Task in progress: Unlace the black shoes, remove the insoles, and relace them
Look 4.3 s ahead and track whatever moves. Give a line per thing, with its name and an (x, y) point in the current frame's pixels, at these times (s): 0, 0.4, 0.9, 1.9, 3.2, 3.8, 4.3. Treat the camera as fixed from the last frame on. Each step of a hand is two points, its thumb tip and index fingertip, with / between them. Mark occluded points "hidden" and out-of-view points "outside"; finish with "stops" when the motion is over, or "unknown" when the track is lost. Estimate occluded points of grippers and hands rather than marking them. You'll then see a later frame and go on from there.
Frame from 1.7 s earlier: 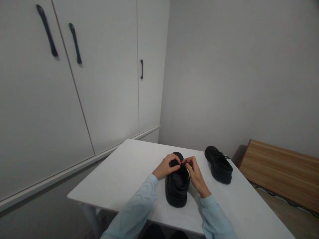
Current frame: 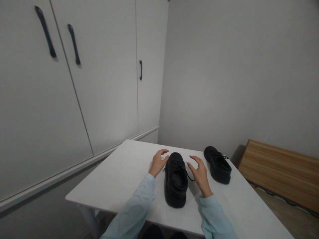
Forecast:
black shoelace: (179, 167) (183, 166) (182, 165) (183, 164) (184, 164) (186, 160) (187, 159)
left hand: (168, 157)/(169, 152) (180, 171)/(182, 161) (181, 174)/(183, 162) stops
right hand: (189, 163)/(190, 157) (183, 164)/(183, 164) (183, 164)/(183, 166) (180, 159)/(180, 161) (185, 169)/(184, 162) (191, 156)/(191, 157) (196, 155)/(195, 156)

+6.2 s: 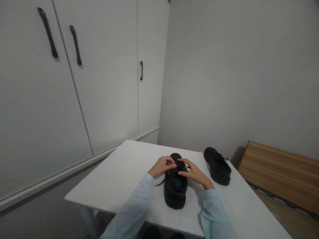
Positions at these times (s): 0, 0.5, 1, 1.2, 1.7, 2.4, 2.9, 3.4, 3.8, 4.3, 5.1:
black shoelace: (175, 167) (174, 164) (175, 165) (175, 165) (174, 165) (174, 165) (173, 164) (171, 160) (171, 159) (168, 159) (177, 166)
left hand: (177, 166)/(175, 166) (174, 160)/(172, 161) (177, 164)/(175, 164) (176, 161)/(175, 162) (177, 165)/(173, 158) (176, 167)/(173, 162) (172, 163)/(172, 160) (168, 156)/(166, 153) (167, 154)/(165, 153) (163, 154)/(165, 153) (168, 154)/(169, 167)
right hand: (179, 173)/(177, 160) (179, 173)/(177, 160) (179, 173)/(177, 160) (179, 173)/(177, 160) (179, 173)/(177, 160) (179, 173)/(178, 160) (179, 173)/(178, 160) (179, 173)/(177, 161) (179, 173)/(177, 160) (179, 173)/(177, 160) (185, 160)/(183, 163)

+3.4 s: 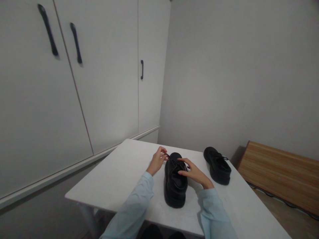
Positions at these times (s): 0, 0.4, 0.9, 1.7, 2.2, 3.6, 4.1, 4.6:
black shoelace: (171, 159) (171, 159) (168, 159) (177, 165) (177, 163) (181, 162) (184, 163) (185, 164)
left hand: (167, 155)/(166, 153) (167, 153)/(165, 152) (163, 153)/(164, 152) (168, 153)/(168, 166) (174, 162)/(174, 161) (175, 162)/(178, 161) (177, 171)/(178, 161) (177, 171)/(178, 161)
right hand: (179, 172)/(177, 160) (179, 172)/(177, 160) (178, 172)/(177, 160) (184, 159)/(183, 163) (182, 163)/(183, 164) (183, 162)/(185, 157) (184, 161)/(185, 159) (185, 164)/(184, 160)

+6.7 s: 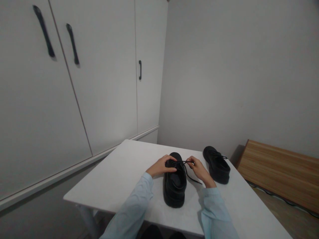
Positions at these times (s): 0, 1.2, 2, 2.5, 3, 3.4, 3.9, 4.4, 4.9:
black shoelace: (185, 163) (177, 163) (175, 162) stops
left hand: (176, 171)/(177, 161) (174, 163)/(173, 161) (173, 159)/(172, 161) (174, 161)/(173, 159) (174, 164)/(172, 163) (173, 159)/(171, 160) (173, 159)/(171, 156) (172, 157)/(169, 154) (173, 162)/(171, 160)
right hand: (188, 163)/(188, 164) (180, 170)/(179, 158) (179, 172)/(179, 160) (178, 171)/(179, 160) stops

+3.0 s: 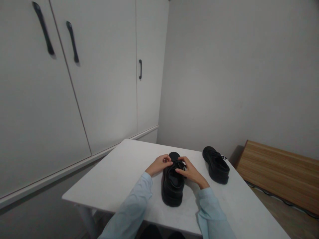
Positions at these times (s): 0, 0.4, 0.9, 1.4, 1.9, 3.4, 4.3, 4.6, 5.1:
black shoelace: (174, 163) (173, 162) (172, 161) (172, 161) (172, 161) (165, 155) (175, 162) (177, 163) (180, 163)
left hand: (173, 163)/(171, 163) (172, 158)/(170, 160) (172, 159)/(170, 156) (171, 156)/(168, 153) (172, 162)/(170, 159) (162, 149)/(158, 147) (168, 155)/(171, 158) (171, 158)/(172, 162) (171, 161)/(174, 158)
right hand: (177, 170)/(178, 160) (177, 170)/(178, 160) (176, 170)/(178, 160) (177, 170)/(178, 160) (177, 170)/(178, 160) (177, 170)/(178, 160) (182, 160)/(178, 160) (183, 158)/(181, 161) (181, 162)/(182, 164)

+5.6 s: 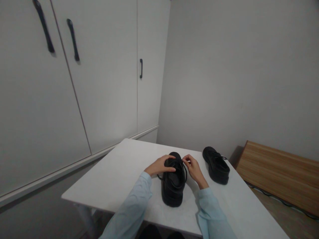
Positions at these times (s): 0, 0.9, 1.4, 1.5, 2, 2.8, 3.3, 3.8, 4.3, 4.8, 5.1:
right hand: (183, 159)/(183, 162) (183, 159)/(184, 157) (183, 161)/(182, 160) (183, 161)/(182, 160) (184, 163)/(184, 163) (188, 158)/(190, 160) (189, 158)/(190, 159) (183, 164)/(184, 165) (185, 162)/(185, 163) (190, 157)/(189, 159) (191, 156)/(191, 158)

